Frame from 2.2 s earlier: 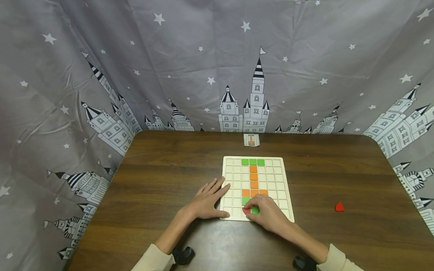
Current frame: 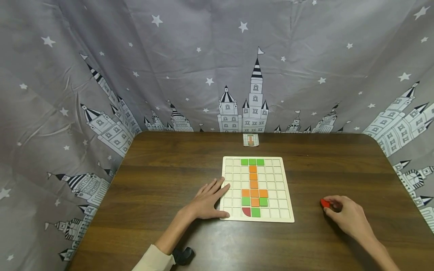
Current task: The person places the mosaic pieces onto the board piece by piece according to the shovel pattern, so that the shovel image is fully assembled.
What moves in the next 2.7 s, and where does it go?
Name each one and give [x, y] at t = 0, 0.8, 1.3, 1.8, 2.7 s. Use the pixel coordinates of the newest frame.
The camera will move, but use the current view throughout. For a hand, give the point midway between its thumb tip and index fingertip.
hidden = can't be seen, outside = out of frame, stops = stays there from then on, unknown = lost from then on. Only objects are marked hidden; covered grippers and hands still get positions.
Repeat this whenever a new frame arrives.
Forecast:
red quarter-circle mosaic piece: [325, 203] [283, 203] [271, 209] [269, 211] [264, 213]
right hand: [316, 204] [275, 203] [262, 208] [260, 210] [257, 211]

